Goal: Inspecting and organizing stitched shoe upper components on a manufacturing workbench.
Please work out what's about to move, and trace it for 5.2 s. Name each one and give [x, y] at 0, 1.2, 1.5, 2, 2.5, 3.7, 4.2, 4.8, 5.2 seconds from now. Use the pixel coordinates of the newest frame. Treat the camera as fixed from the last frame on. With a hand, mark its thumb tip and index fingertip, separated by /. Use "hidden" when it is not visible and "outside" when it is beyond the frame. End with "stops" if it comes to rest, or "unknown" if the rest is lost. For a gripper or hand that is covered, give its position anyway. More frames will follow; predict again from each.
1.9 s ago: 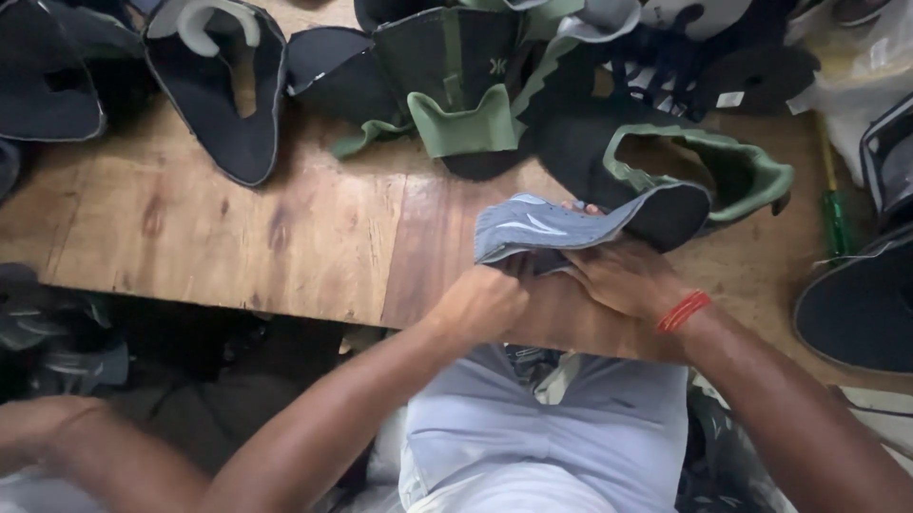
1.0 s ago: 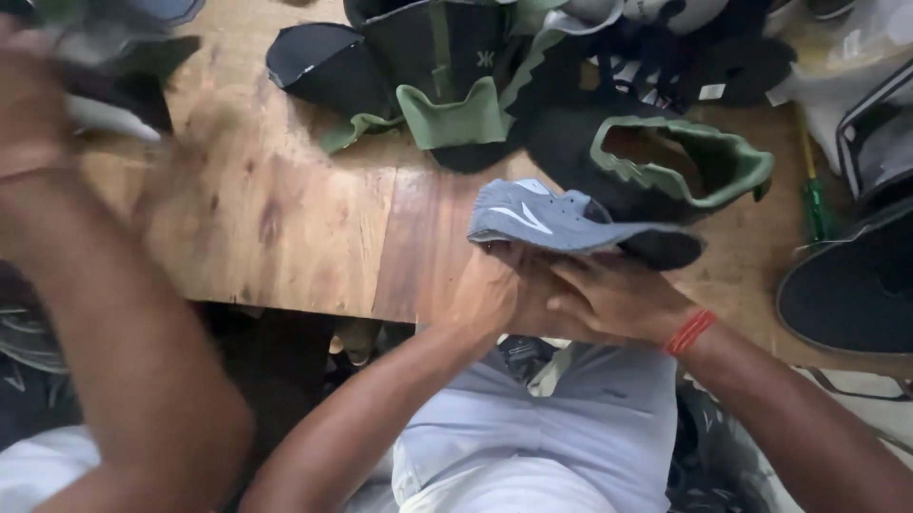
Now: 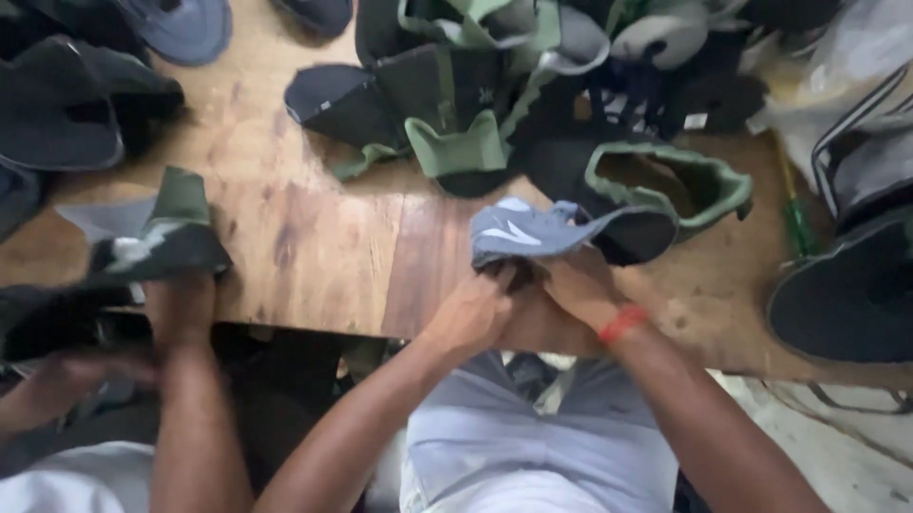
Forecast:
grey-blue shoe upper with white logo: [553, 232] [528, 244] [505, 240] [518, 241] [527, 239] [523, 237] [522, 240] [519, 280] [515, 268]
left hand: [509, 318]/[524, 299] [548, 318]/[547, 267] [504, 333]/[512, 250] [515, 335]/[537, 247] [531, 256]/[543, 231] [534, 257]/[533, 222] [521, 249]/[533, 225] [511, 300]/[515, 262] [500, 296]/[509, 265]
right hand: [543, 273]/[525, 250] [532, 297]/[530, 267] [535, 293]/[532, 259] [549, 279]/[551, 256] [561, 277]/[550, 252] [584, 262]/[574, 246] [560, 275]/[549, 255] [529, 328]/[535, 277] [536, 324]/[534, 282]

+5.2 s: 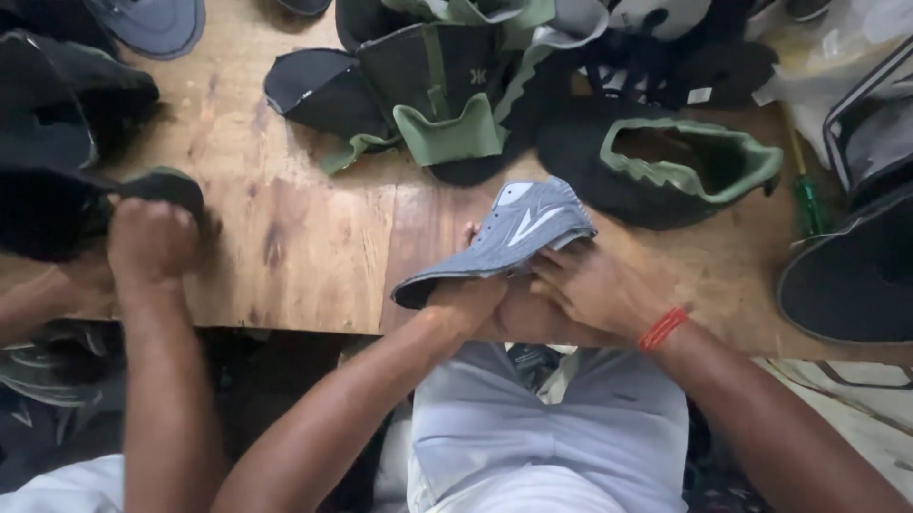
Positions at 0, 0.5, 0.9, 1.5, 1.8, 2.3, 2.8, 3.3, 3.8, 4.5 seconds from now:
grey-blue shoe upper with white logo: [511, 242] [508, 242] [528, 229] [547, 235] [648, 206] [675, 249] [673, 250] [650, 260] [605, 253] [596, 273]
left hand: [497, 272]/[505, 239] [503, 288]/[516, 250] [491, 298]/[500, 252] [435, 209]/[450, 181] [579, 370]/[570, 308] [606, 389]/[577, 362] [594, 399]/[614, 360] [606, 405]/[584, 360] [652, 369]/[615, 305] [601, 347]/[608, 328]
right hand: [535, 298]/[532, 256] [531, 257]/[523, 236] [523, 272]/[516, 236] [554, 333]/[539, 284] [654, 290]/[629, 261] [814, 263]/[717, 285] [869, 254]/[730, 256] [778, 261]/[681, 264] [694, 247]/[637, 258] [650, 299]/[637, 284]

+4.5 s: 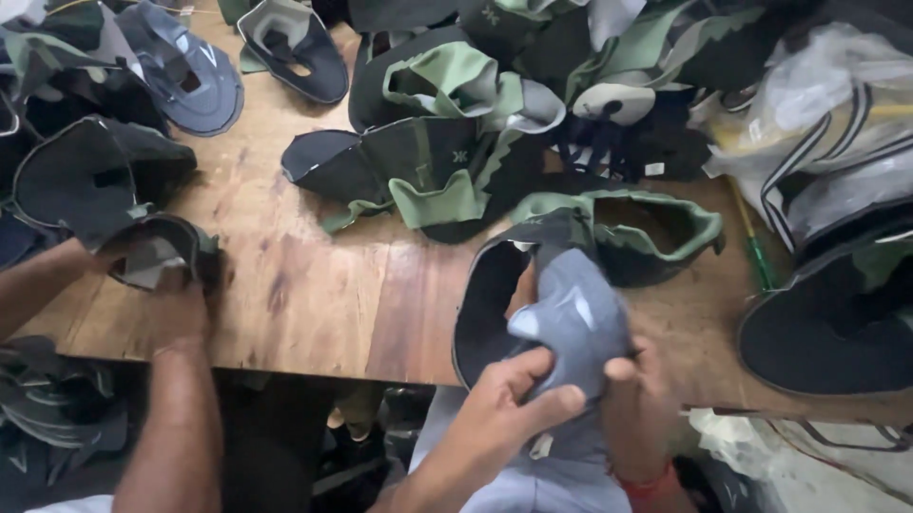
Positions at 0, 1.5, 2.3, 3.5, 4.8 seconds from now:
grey-blue shoe upper with white logo: [573, 325] [482, 338] [527, 309] [525, 318] [593, 295]
left hand: [575, 392]/[583, 375] [353, 292]/[409, 289] [413, 270]/[463, 279] [416, 293]/[449, 328] [586, 432]/[611, 387]
right hand: [625, 349]/[616, 336] [518, 419]/[508, 399] [472, 415]/[469, 372] [492, 415]/[480, 391] [684, 345]/[632, 369]

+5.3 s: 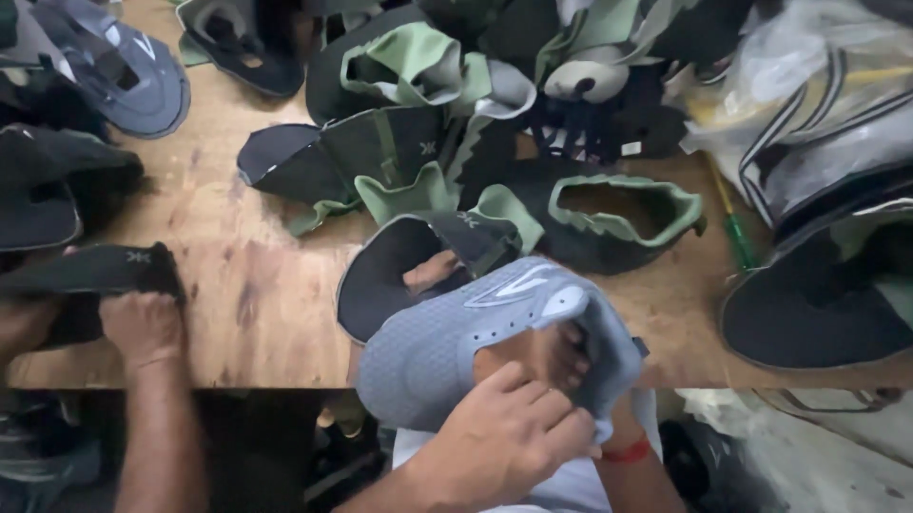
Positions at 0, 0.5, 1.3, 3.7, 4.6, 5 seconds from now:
grey-blue shoe upper with white logo: [499, 328] [545, 305] [584, 277] [498, 329] [515, 352] [607, 360]
left hand: [588, 450]/[570, 437] [571, 435]/[566, 395] [559, 383]/[541, 374] [473, 329]/[495, 304] [510, 351]/[509, 287] [507, 358]/[526, 302]
right hand: [614, 312]/[585, 336] [663, 302]/[625, 349] [700, 318]/[627, 311] unknown

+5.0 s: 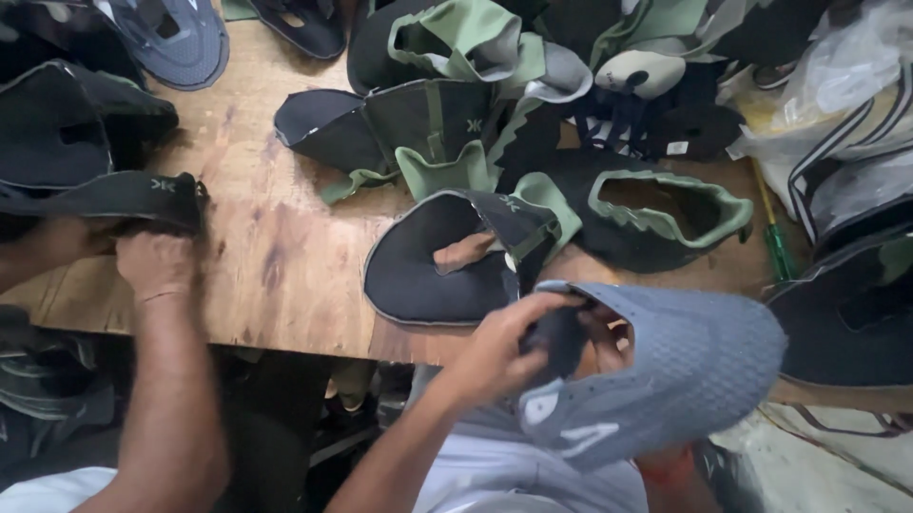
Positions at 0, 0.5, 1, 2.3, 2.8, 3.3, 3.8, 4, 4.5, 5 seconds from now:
grey-blue shoe upper with white logo: [649, 370] [600, 323] [599, 276] [590, 279] [601, 262] [604, 265] [601, 257] [600, 263] [605, 260] [593, 249]
black shoe upper with green collar: [459, 254] [445, 210] [433, 209] [412, 227] stops
left hand: [545, 354]/[573, 300] [544, 273]/[559, 266] [518, 258]/[535, 239] [535, 289]/[553, 266] [541, 273]/[557, 262] [545, 283]/[560, 252] [543, 282]/[561, 260] [540, 281]/[557, 254] [552, 277]/[568, 256] [543, 282]/[555, 262]
right hand: [584, 332]/[593, 316] [569, 322]/[571, 291] [546, 309]/[549, 293] [585, 328]/[572, 310] [567, 295]/[568, 270] [590, 286]/[581, 264] [586, 280]/[584, 257] [582, 280]/[580, 259] [565, 285]/[573, 262] [570, 264]/[578, 240]

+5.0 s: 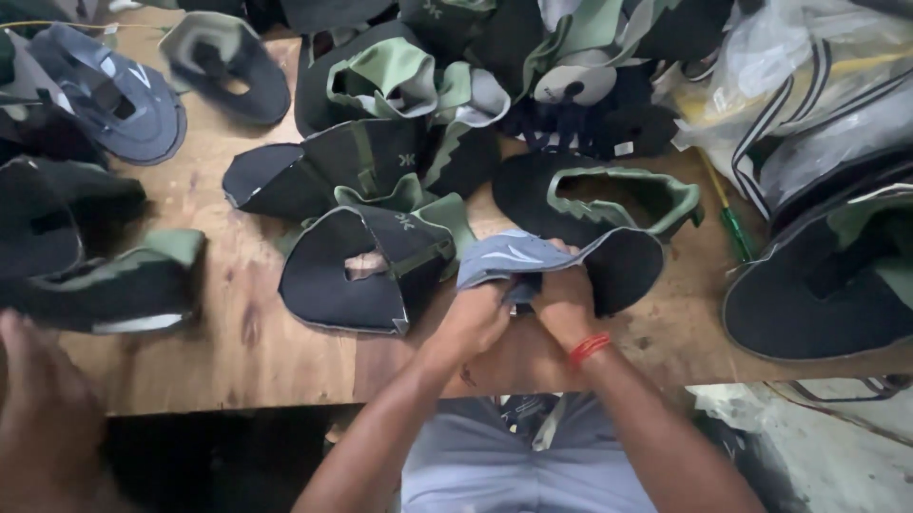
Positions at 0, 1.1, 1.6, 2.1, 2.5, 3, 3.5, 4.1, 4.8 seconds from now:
grey-blue shoe upper with white logo: [553, 259] [573, 263] [571, 277] [560, 280] [567, 283] [568, 281] [568, 275] [567, 266] [577, 278]
left hand: [510, 299]/[519, 278] [517, 336]/[528, 312] [527, 354]/[522, 354] [543, 354]/[521, 299] [547, 362]/[510, 323] [542, 353]/[510, 320] [547, 350]/[519, 321] [535, 363]/[525, 327] [500, 264]/[503, 230]
right hand: [535, 278]/[539, 253] [573, 300]/[558, 281] [572, 299]/[560, 267] [563, 307]/[548, 269] [573, 315]/[553, 280] [576, 317]/[558, 288] [582, 325]/[547, 288] [546, 297]/[521, 276] [519, 348]/[519, 294]

